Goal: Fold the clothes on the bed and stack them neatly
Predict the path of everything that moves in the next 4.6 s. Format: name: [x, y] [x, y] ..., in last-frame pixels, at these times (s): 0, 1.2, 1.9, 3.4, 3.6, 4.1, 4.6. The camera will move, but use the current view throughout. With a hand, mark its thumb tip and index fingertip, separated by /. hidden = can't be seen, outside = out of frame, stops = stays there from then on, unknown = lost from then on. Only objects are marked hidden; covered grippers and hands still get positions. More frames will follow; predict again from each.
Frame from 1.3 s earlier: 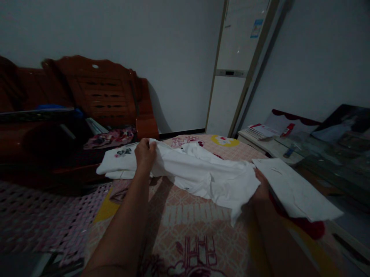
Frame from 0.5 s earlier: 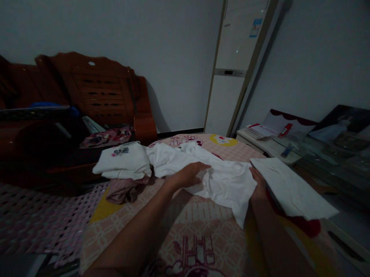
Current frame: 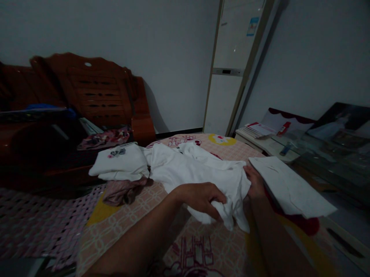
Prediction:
plain white T-shirt: [211, 180] [210, 195] [211, 195] [210, 201] stops
left hand: [225, 229]/[223, 221] [194, 169]/[191, 171] [190, 168]/[192, 168] [179, 154]/[180, 158] stops

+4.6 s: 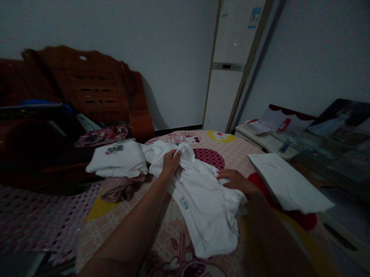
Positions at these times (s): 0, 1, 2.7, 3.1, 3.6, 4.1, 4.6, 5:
plain white T-shirt: [207, 199] [207, 196] [210, 187] [220, 184] [227, 120] [212, 165] [215, 166] [214, 174]
left hand: [181, 152]/[181, 156] [186, 162]/[187, 147] [189, 165]/[188, 164] [185, 176]/[180, 174] [190, 141]/[192, 142] [174, 170]/[183, 172] [190, 171]/[197, 165] [186, 176]/[190, 176]
right hand: [225, 186]/[216, 181] [229, 179]/[228, 173] [237, 176]/[233, 173] [270, 178]/[260, 166] [264, 124]/[262, 111] [243, 180]/[236, 171] [245, 174]/[240, 168] [259, 176]/[256, 171]

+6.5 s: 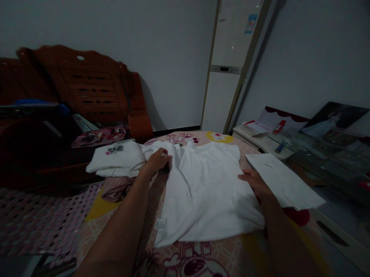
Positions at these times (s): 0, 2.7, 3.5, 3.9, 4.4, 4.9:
plain white T-shirt: [208, 191] [207, 190] [198, 198] [207, 195] [218, 198] [203, 190]
left hand: [170, 156]/[168, 155] [155, 149]/[158, 140] [201, 177]/[194, 178] [216, 166]/[220, 164] [209, 158]/[216, 149] [195, 152]/[194, 154]
right hand: [238, 176]/[238, 175] [236, 178]/[237, 175] [209, 189]/[202, 185] [232, 164]/[226, 164] unknown

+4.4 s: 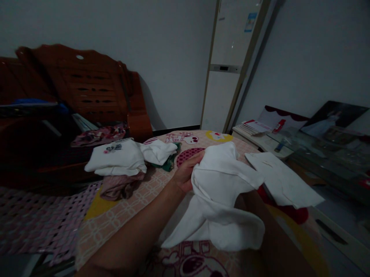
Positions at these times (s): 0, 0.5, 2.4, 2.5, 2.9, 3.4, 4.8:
plain white T-shirt: [217, 196] [202, 189] [201, 173] [200, 181] [201, 182] [201, 180] [203, 178]
left hand: [207, 157]/[214, 147] [193, 150]/[193, 153] [160, 140]/[160, 137] [168, 150]/[167, 143] [179, 160]/[185, 151] [174, 150]/[173, 143] [198, 203]/[197, 200]

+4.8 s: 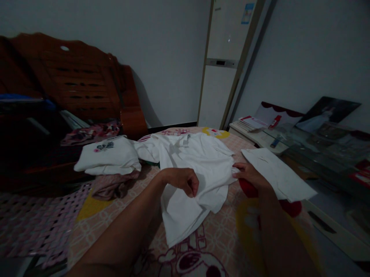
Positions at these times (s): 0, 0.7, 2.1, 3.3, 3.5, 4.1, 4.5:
plain white T-shirt: [199, 175] [201, 170] [194, 186] [192, 179] [194, 177] [201, 178] [204, 182]
left hand: [195, 201]/[194, 197] [184, 164]/[182, 162] [103, 141]/[129, 145] [230, 216]/[228, 214] [233, 205]/[232, 206] [238, 217]/[241, 214] [195, 162]/[198, 161]
right hand: [233, 173]/[233, 167] [232, 164]/[233, 160] [253, 173]/[252, 172] [224, 151]/[227, 149] [230, 144]/[230, 139] [232, 145]/[231, 142] [207, 162]/[203, 161]

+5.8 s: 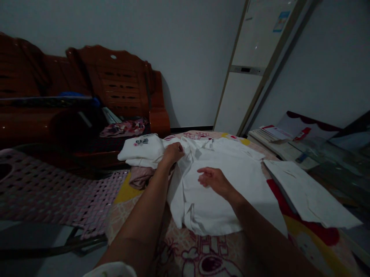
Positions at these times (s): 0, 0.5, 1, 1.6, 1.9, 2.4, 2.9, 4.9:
left hand: [181, 154]/[182, 152] [186, 161]/[192, 160] [188, 153]/[193, 155] [197, 151]/[200, 143] [197, 157]/[199, 153] [190, 136]/[191, 142] [188, 126]/[185, 123] [163, 172]/[165, 171]
right hand: [198, 178]/[196, 175] [193, 144]/[195, 145] [223, 156]/[223, 157] [207, 158]/[204, 154] [207, 157]/[206, 162] [209, 159]/[206, 153] [195, 169]/[199, 158] [285, 214]/[285, 212]

